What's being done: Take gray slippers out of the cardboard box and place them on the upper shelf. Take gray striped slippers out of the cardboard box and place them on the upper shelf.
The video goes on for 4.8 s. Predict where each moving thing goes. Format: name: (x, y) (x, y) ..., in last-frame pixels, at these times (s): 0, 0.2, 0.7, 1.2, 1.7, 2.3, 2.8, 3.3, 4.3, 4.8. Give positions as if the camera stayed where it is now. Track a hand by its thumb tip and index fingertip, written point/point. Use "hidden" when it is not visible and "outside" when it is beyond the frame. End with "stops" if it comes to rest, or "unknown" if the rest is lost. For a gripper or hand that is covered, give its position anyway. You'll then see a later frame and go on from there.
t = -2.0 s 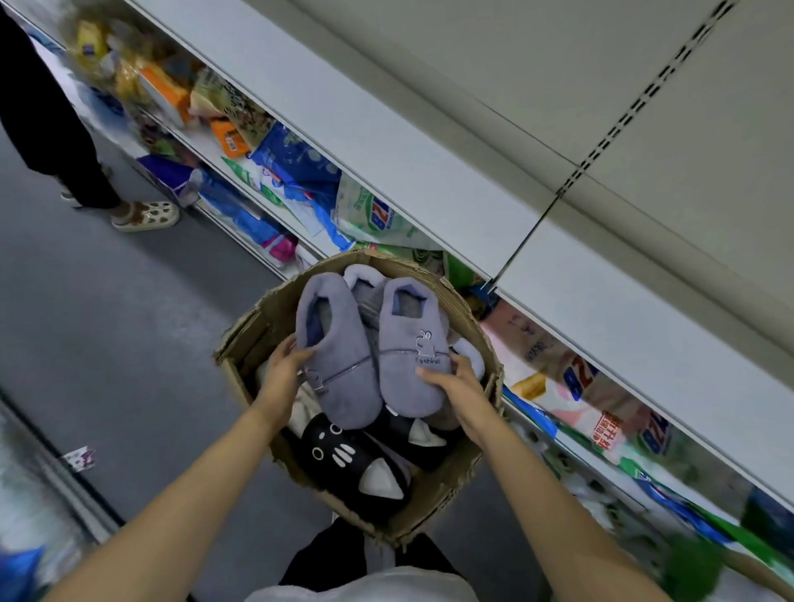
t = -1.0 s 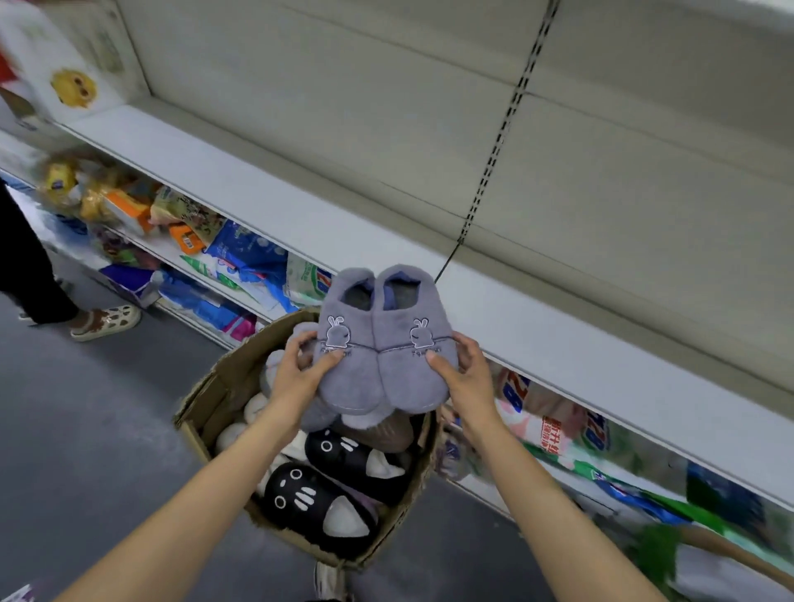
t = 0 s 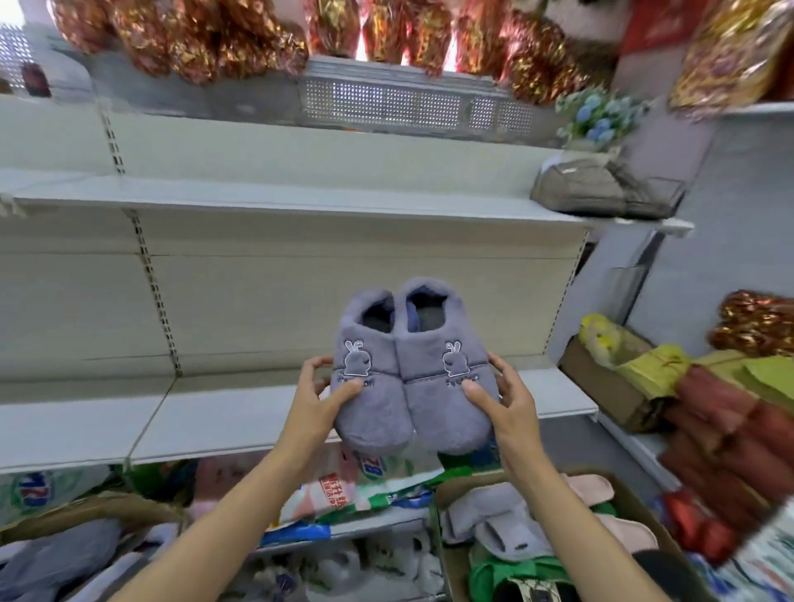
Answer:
gray plush rabbit slippers: (411, 369) (448, 347) (484, 222) (512, 184) (496, 187) (493, 187) (482, 183) stops
gray striped slippers: (65, 559) (65, 559) (65, 559) (65, 559) (65, 559) (65, 559) (65, 559) (65, 559) (65, 559) outside
left hand: (364, 381)/(342, 359) (395, 358)/(375, 329) (431, 220)/(416, 206) (488, 162)/(474, 163) (480, 175)/(454, 193) (470, 179)/(449, 180) (385, 223)/(387, 204) (187, 352)/(176, 322) outside outside
right hand: (463, 385)/(479, 357) (511, 376)/(527, 344) (542, 240)/(554, 219) (542, 187)/(543, 186) (531, 178)/(542, 195) (528, 181)/(533, 196) (424, 220)/(421, 198) (217, 348)/(212, 319) (89, 546)/(99, 520) (41, 539)/(87, 518)

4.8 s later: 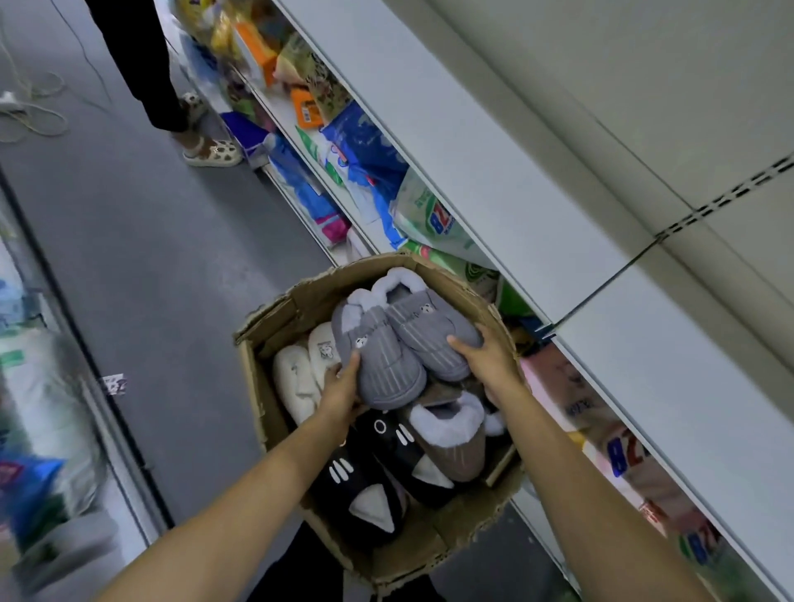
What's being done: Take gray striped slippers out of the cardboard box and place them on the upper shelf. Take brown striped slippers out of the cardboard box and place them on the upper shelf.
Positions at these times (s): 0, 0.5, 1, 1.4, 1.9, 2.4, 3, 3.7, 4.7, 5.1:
gray striped slippers: (399, 339) (371, 341) (426, 375) (672, 595) hidden hidden hidden hidden hidden hidden
left hand: (360, 351)/(355, 361) (329, 350)/(320, 354) (354, 368)/(348, 346) (520, 541)/(510, 467) unknown
right hand: (443, 334)/(469, 327) (412, 344)/(433, 333) (496, 410)/(519, 381) outside unknown

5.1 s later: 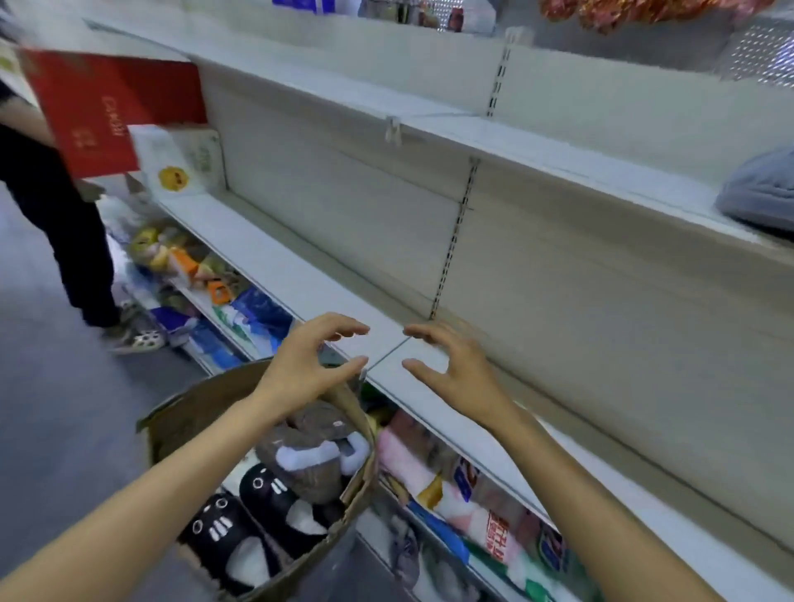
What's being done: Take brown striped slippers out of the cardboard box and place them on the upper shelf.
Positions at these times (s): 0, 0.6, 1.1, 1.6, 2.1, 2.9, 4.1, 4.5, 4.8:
brown striped slippers: (313, 451) (313, 451) (308, 451) (287, 443) (284, 476) (274, 467) (304, 410) (353, 381) (403, 357)
left hand: (367, 358)/(368, 332) (274, 448)/(268, 448) (281, 440)/(259, 452) (212, 425)/(224, 441) (253, 448)/(249, 448) (241, 442)/(233, 436) (245, 406)/(236, 388) (258, 380)/(255, 346) (280, 341)/(284, 302)
right hand: (404, 360)/(406, 331) (321, 435)/(334, 425) (310, 458)/(317, 463) (314, 430)/(302, 427) (314, 437)/(321, 415) (289, 457)/(323, 467) (334, 431)/(353, 419) (380, 445)/(395, 428) (417, 437)/(452, 420)

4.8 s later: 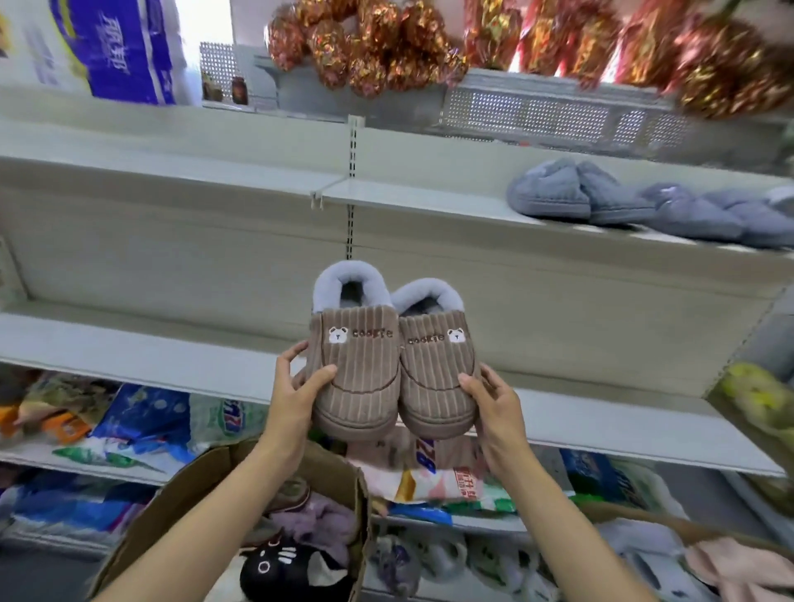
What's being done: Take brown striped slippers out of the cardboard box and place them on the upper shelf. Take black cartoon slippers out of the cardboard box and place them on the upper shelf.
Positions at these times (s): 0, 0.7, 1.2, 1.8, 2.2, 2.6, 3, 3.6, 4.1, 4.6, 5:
brown striped slippers: (392, 355) (444, 209) (450, 180) (452, 179) (447, 176) (445, 174) (435, 176) stops
black cartoon cat slippers: (292, 571) (292, 571) (292, 571) (292, 571) (292, 571) (292, 571) (292, 571) (292, 571) (292, 571) (278, 591) (273, 543)
left hand: (335, 367)/(313, 343) (377, 199)/(360, 183) (404, 171)/(399, 180) (412, 165)/(402, 180) (413, 167)/(398, 180) (408, 163)/(397, 155) (371, 233)/(373, 206) (272, 428)/(273, 406) (254, 587)/(240, 580) (252, 598)/outside (210, 552)/(217, 599)
right hand: (454, 377)/(459, 365) (509, 245)/(518, 229) (503, 174)/(498, 178) (498, 180)/(510, 191) (484, 176)/(493, 187) (488, 176)/(491, 188) (416, 240)/(417, 214) (301, 432)/(302, 408) (318, 561)/(321, 553) outside/(312, 584) (306, 542)/(305, 537)

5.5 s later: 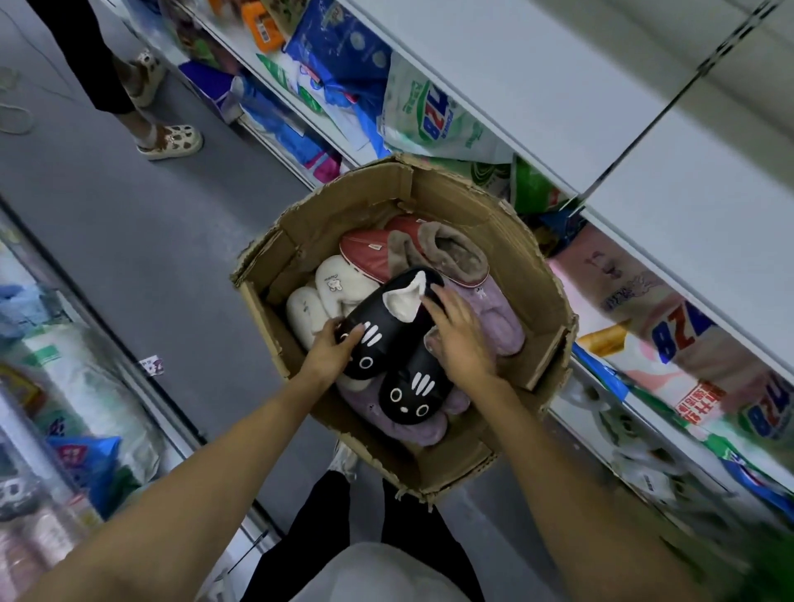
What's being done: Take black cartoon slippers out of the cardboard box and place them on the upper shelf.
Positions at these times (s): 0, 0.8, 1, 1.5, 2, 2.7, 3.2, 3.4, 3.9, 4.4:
black cartoon cat slippers: (399, 345) (416, 347) (407, 337) (375, 244) outside hidden hidden hidden hidden hidden
left hand: (362, 326)/(348, 322) (375, 333)/(365, 318) (375, 319)/(367, 293) (318, 205)/(324, 177) outside unknown
right hand: (435, 340)/(426, 302) (439, 364)/(464, 345) (440, 354)/(468, 344) (414, 284)/(490, 269) (484, 84)/outside unknown

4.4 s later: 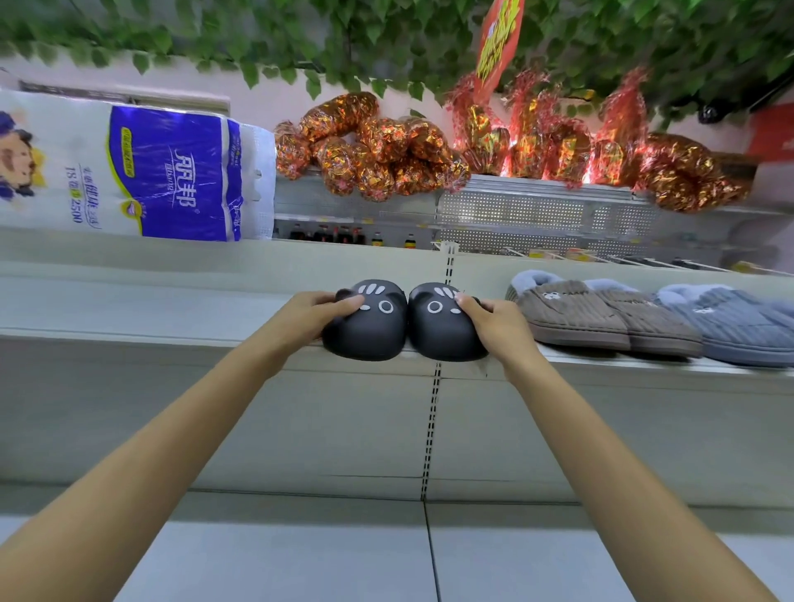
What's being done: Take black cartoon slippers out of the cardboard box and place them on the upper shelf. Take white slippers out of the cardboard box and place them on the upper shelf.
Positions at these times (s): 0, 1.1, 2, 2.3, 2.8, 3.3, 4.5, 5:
black cartoon cat slippers: (406, 321) (414, 307) hidden hidden hidden hidden hidden hidden
left hand: (361, 301)/(362, 312) (380, 342)/(388, 316) outside outside outside outside outside outside
right hand: (458, 294)/(461, 324) (435, 346)/(433, 314) outside outside outside outside outside outside

